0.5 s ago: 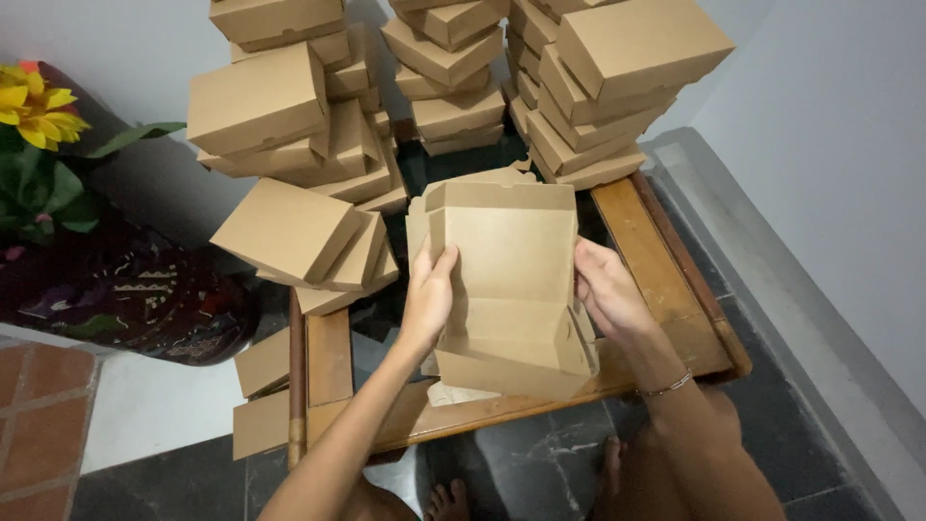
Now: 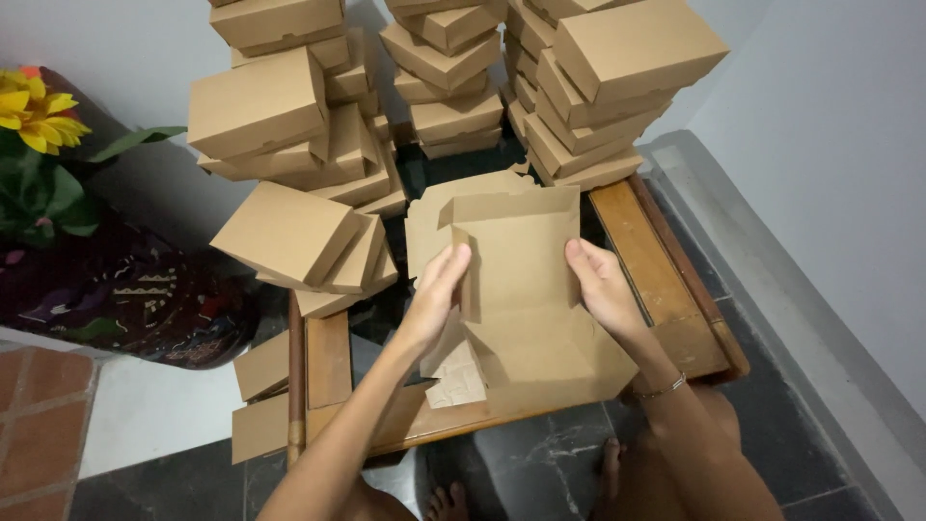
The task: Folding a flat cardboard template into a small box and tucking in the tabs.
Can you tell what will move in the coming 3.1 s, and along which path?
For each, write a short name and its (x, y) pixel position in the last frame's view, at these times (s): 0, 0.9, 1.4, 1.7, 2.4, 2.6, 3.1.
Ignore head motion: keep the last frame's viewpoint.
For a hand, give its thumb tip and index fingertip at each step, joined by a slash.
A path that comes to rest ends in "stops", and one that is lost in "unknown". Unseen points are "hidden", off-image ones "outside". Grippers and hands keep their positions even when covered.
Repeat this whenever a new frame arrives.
brown cardboard box being folded: (527, 295) (512, 330) (529, 352) (531, 343) (520, 297) (486, 274) (501, 253)
left hand: (479, 238)/(482, 225) (428, 229)/(458, 263) (467, 246)/(473, 297) (454, 229)/(485, 277) (488, 267)/(465, 270) (460, 248)/(434, 220) (505, 300)/(512, 254)
right hand: (566, 238)/(537, 238) (543, 266)/(533, 295) (572, 226)/(539, 269) (581, 238)/(570, 276) (628, 223)/(609, 219) (597, 251)/(593, 248) (529, 311)/(532, 294)

